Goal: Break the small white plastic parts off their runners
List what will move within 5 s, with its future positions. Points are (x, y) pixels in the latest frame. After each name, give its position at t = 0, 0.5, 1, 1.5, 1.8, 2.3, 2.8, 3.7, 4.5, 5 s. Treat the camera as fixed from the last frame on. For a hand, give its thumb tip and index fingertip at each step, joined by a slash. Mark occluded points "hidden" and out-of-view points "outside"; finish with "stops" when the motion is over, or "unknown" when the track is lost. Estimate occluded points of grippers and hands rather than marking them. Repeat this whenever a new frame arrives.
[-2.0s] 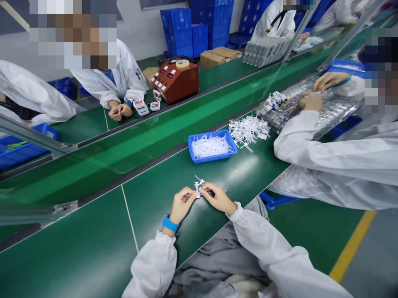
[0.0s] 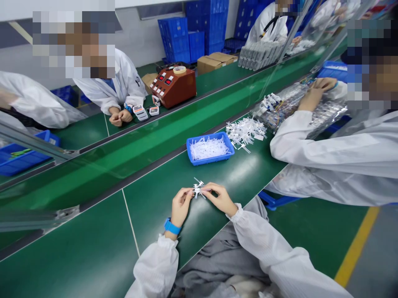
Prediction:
small white plastic part with stem: (198, 191) (204, 196) (251, 130) hidden hidden hidden hidden hidden hidden hidden
small white plastic part with stem: hidden (196, 186) (196, 186) (196, 186) (196, 186) (194, 189) (193, 187) (182, 181) (184, 183) (181, 175)
translucent plastic strip: hidden hidden hidden hidden hidden hidden hidden (203, 142) (189, 161) (183, 177)
left hand: (192, 193)/(194, 191) (194, 195)/(194, 190) (194, 197)/(194, 192) (194, 196)/(195, 192) (194, 195)/(194, 192) (196, 196)/(197, 194) (189, 193)/(195, 199) (177, 188)/(185, 186) (177, 188)/(183, 194) (189, 182)/(181, 186)
right hand: (203, 192)/(200, 192) (210, 196)/(207, 196) (251, 126)/(252, 126) (224, 169)/(222, 175) (200, 187)/(199, 184) (196, 193)/(195, 193) (194, 175)/(194, 176) (204, 145)/(203, 143) (189, 163)/(190, 161) (185, 178)/(186, 176)

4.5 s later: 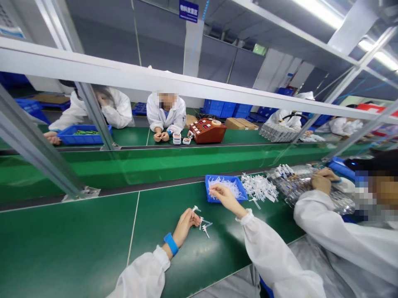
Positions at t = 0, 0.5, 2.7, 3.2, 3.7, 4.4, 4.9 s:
small white plastic part with stem: (196, 209) (195, 200) stops
translucent plastic strip: (210, 190) (199, 202) (202, 203) (203, 203) (200, 201) stops
left hand: (193, 208)/(194, 218) (203, 208)/(193, 209) (205, 208)/(193, 209) (205, 208)/(194, 210) (203, 206)/(192, 208) (202, 205)/(195, 207) (203, 206)/(195, 206)
right hand: (210, 191)/(210, 190) (201, 203)/(201, 202) unknown

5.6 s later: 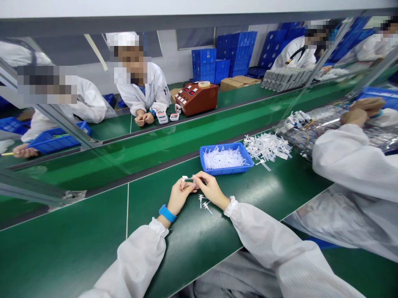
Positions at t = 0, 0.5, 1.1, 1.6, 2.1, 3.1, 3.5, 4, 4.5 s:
small white plastic part with stem: (185, 177) (185, 177) (185, 178) (185, 178) (178, 176) (173, 174) (174, 174) stops
left hand: (196, 185)/(188, 187) (196, 185)/(190, 185) (196, 184)/(190, 185) (194, 183)/(188, 187) (190, 181)/(183, 183) (186, 179)/(176, 183) (186, 180)/(178, 183) (189, 181)/(181, 183) (189, 181)/(182, 183)
right hand: (194, 178)/(192, 181) (194, 178)/(192, 181) (194, 178)/(192, 181) (195, 177)/(194, 181) (196, 177)/(195, 181) (190, 184)/(191, 188) stops

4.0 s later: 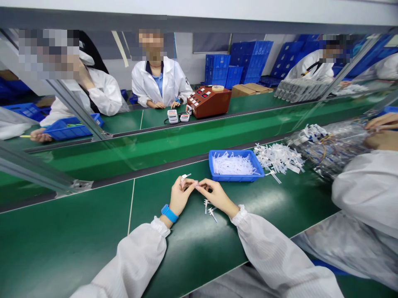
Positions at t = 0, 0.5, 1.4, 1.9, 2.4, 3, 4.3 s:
small white plastic part with stem: (185, 176) (185, 176) (185, 176) (185, 176) (186, 175) (185, 176) (196, 180)
left hand: (197, 184)/(189, 185) (197, 184)/(189, 185) (197, 184)/(188, 187) (198, 184)/(188, 185) (198, 184)/(191, 184) (197, 184)/(189, 186) (195, 182)/(197, 186)

